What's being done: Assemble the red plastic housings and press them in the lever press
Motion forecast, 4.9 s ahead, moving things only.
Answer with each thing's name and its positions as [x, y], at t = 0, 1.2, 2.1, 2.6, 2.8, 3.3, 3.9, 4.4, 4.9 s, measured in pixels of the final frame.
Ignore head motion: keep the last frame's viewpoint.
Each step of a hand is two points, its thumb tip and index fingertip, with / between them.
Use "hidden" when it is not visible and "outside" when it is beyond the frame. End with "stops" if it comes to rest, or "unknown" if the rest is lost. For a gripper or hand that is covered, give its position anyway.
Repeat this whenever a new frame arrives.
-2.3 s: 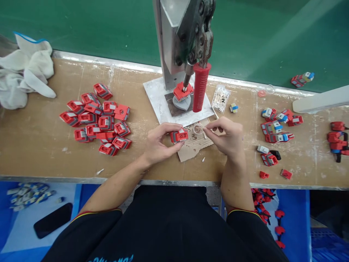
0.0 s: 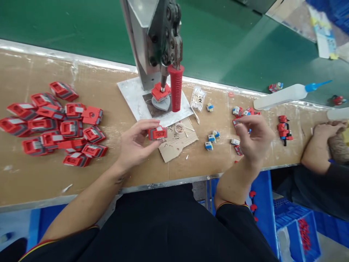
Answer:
red plastic housing: [158, 133] [155, 138] [158, 148] [156, 137] [151, 126] [156, 112] [153, 110] [142, 91] [150, 95]
red plastic housing: [161, 92] [161, 92] [161, 92] [161, 92] [161, 92] [161, 92] [165, 93] [201, 73] [241, 68]
grey and blue toy cab: [212, 138] [182, 134] [170, 143] [161, 146] [155, 137] [158, 120] [157, 119] [149, 88] [159, 90]
left hand: [162, 139]/[159, 127] [161, 144]/[160, 130] [165, 151]/[161, 140] [168, 157]/[160, 130] [160, 141]/[159, 122] [157, 128]/[162, 113] [156, 126]/[163, 112] [153, 91]/[153, 82] [164, 98]/[161, 88]
right hand: [230, 126]/[229, 122] [182, 143]/[183, 131] [163, 152]/[165, 142] [165, 145]/[171, 149] [188, 127]/[185, 123] unknown

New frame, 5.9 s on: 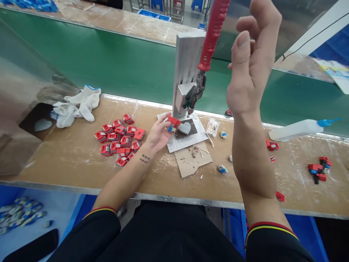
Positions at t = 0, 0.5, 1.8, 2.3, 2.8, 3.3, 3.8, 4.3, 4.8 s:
red plastic housing: [174, 122] [180, 123] [185, 121] stops
red plastic housing: [140, 134] [140, 134] [140, 134] [140, 134] [140, 134] [140, 134] [140, 134] [140, 134] [147, 126]
grey and blue toy cab: [172, 129] [181, 131] [186, 129] stops
red-handled press lever: [214, 31] [214, 31] [228, 112] [216, 123] [212, 123] [211, 125] [198, 121] stops
left hand: [173, 122]/[169, 115] [178, 125]/[178, 118] [188, 128]/[186, 118] [189, 128]/[187, 119] [189, 128]/[186, 119] [188, 128]/[187, 119] [186, 127]/[186, 119] [149, 130]/[149, 123] [151, 128]/[148, 118]

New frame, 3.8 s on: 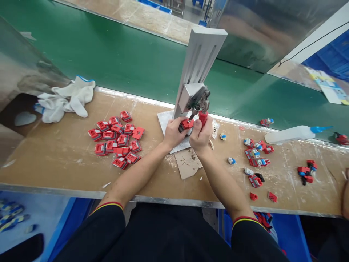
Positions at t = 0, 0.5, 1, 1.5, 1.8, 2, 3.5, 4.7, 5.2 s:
red plastic housing: [139, 133] [139, 133] [150, 127] [177, 141] [185, 150] [187, 152] [180, 156] stops
thin wooden swab stick: hidden hidden [202, 151] [201, 152] [210, 152] [204, 155] [206, 152] [190, 160] [191, 161]
left hand: [187, 128]/[188, 120] [149, 130]/[149, 123] [153, 129]/[150, 118] [182, 147]/[174, 136] [189, 157]/[185, 145] [191, 159]/[185, 150] [185, 144]/[184, 152] stops
right hand: [198, 122]/[197, 114] [222, 139]/[220, 139] [202, 152]/[199, 156] [201, 151]/[200, 155] [214, 152]/[218, 155] [211, 155]/[215, 158] [207, 153]/[212, 157] [192, 161]/[198, 164] [193, 161]/[199, 164]

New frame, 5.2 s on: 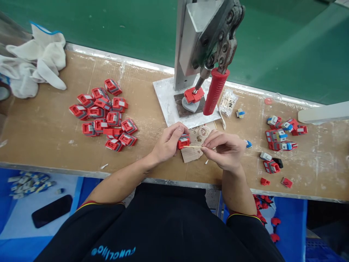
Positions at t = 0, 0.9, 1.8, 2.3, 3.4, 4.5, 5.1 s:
red plastic housing: [184, 142] [183, 141] [183, 141] [183, 139] [177, 137] [193, 142] [187, 144]
grey and blue toy cab: [231, 155] [231, 155] [231, 155] [231, 155] [231, 155] [218, 149] [193, 145]
thin wooden swab stick: [195, 147] [207, 132] [194, 147] [196, 144] [216, 134] hidden hidden
left hand: [188, 126]/[187, 136] [186, 125]/[186, 135] [188, 124]/[187, 136] [187, 124]/[186, 136] [182, 120]/[183, 130] [192, 140]/[200, 136] [198, 154]/[200, 136]
right hand: [198, 147]/[205, 152] [207, 132]/[208, 137] [196, 147]/[203, 153] [200, 145]/[206, 153] [257, 150]/[261, 144] [217, 154]/[221, 147] [199, 158]/[201, 153]

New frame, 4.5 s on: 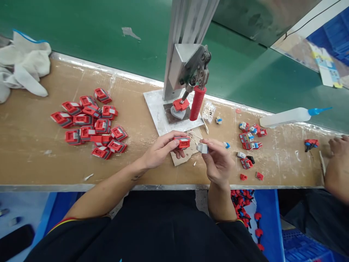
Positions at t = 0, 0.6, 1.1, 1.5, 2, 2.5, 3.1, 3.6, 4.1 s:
red plastic housing: [181, 105] [181, 105] [181, 105] [181, 105] [181, 105] [181, 105] [218, 85] [233, 87] [233, 87]
red plastic housing: [183, 143] [177, 145] [188, 159] [164, 126] [171, 118] [170, 118] [169, 97] [166, 94] [171, 97]
grey and blue toy cab: [179, 111] [179, 111] [179, 111] [179, 111] hidden hidden [226, 83] [243, 80] [243, 80]
grey and blue toy cab: [203, 148] [182, 146] [191, 170] [166, 136] [174, 125] [171, 125] [169, 107] [171, 105] [172, 108]
red-handled press lever: [197, 104] [197, 104] [197, 104] [197, 104] [251, 89] outside outside outside outside
left hand: [181, 141]/[188, 139] [187, 153]/[188, 139] [191, 183]/[189, 156] [171, 142]/[171, 121] [172, 130]/[175, 119] [171, 127]/[174, 116] [168, 110]/[171, 97] [173, 111]/[167, 91] [177, 112]/[170, 93]
right hand: [203, 152]/[205, 144] [188, 157]/[189, 149] [208, 152]/[184, 151] [227, 134]/[210, 125] outside/[265, 105] [197, 103]/[200, 89] [215, 88]/[217, 82] [248, 66]/[255, 50] unknown

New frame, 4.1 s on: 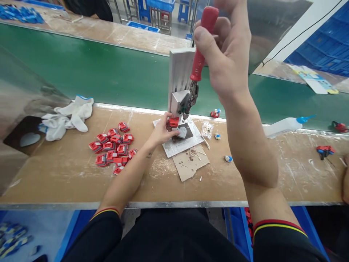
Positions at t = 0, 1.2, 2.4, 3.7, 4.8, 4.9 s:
red plastic housing: [173, 122] [181, 127] stops
red plastic housing: [123, 149] [123, 149] [123, 149] [153, 139] [175, 147] [176, 149]
grey and blue toy cab: [175, 130] [182, 133] [183, 134] [181, 131] stops
red-handled press lever: [203, 44] [204, 130] hidden [192, 125] stops
left hand: [180, 133]/[173, 119] [182, 134]/[183, 122] [181, 131]/[182, 121] [146, 136]/[154, 137] [180, 154]/[175, 144] [182, 156]/[177, 146]
right hand: [192, 33]/[202, 7] [203, 139]/[209, 137] unknown

